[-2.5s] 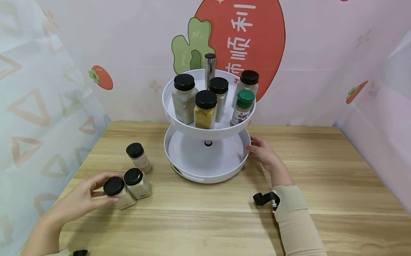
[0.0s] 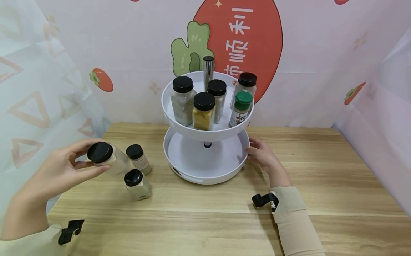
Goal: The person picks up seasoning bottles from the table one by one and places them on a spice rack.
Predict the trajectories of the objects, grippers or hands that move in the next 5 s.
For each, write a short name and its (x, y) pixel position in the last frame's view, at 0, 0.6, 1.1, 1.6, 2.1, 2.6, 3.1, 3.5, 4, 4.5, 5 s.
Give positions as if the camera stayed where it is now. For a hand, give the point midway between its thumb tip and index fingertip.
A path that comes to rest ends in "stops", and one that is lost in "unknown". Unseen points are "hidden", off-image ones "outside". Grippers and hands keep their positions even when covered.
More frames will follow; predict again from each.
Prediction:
square cream seasoning bottle with black cap: (109, 159) (134, 157) (164, 160) (183, 159) (200, 158) (212, 162) (220, 163) stops
left hand: (102, 159) (128, 159) (160, 158) (181, 157) (198, 154) (211, 160) (220, 163) (220, 164) (215, 161) (189, 161) (149, 159)

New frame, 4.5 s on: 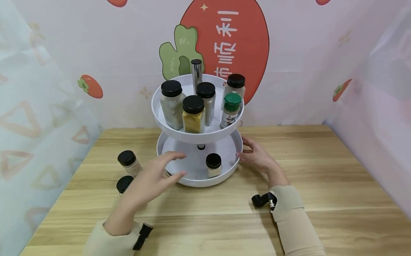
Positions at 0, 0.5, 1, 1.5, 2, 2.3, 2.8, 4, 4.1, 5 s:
square greenish seasoning bottle with black cap: (125, 186) (125, 186) (125, 186) (125, 186) (133, 191) (133, 191) (132, 191) (136, 190) (137, 189) (152, 175)
left hand: (182, 164) (141, 165) (127, 172) (124, 178) (127, 182) (129, 183) (130, 186) (133, 184) (134, 184) (150, 172)

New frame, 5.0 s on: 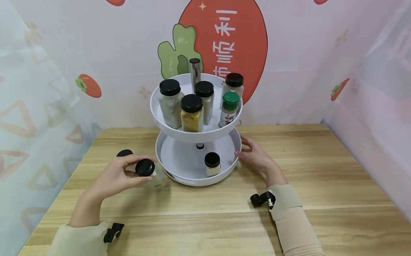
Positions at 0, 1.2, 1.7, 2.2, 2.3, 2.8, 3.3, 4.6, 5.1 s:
square greenish seasoning bottle with black cap: (150, 174) (164, 152) (168, 150) stops
round pink-labeled seasoning bottle with black cap: (126, 155) (126, 155) (126, 155) (126, 155) (126, 155) (126, 155) (126, 155) (126, 155) (130, 163)
left hand: (149, 171) (162, 146) (167, 145) (168, 144) (168, 144) (170, 146) (164, 142) (129, 149) (126, 155)

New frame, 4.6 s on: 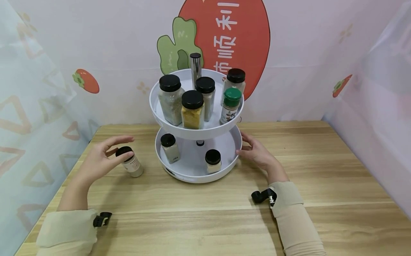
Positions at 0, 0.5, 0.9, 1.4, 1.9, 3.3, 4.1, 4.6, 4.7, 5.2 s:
round pink-labeled seasoning bottle with black cap: (130, 162) (130, 162) (130, 162) (130, 162) (130, 162) (139, 155) (153, 152) (163, 152) (165, 152) (176, 155)
left hand: (128, 146) (126, 152) (129, 155) (129, 156) (128, 156) (136, 152) (151, 150) (161, 149) (163, 148) (176, 152)

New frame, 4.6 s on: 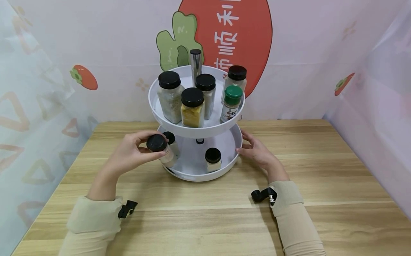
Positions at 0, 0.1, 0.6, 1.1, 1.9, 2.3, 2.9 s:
round pink-labeled seasoning bottle with black cap: (162, 151) (164, 151) (175, 154) (182, 157) (186, 158) stops
left hand: (160, 147) (163, 147) (175, 151) (182, 154) (187, 157) stops

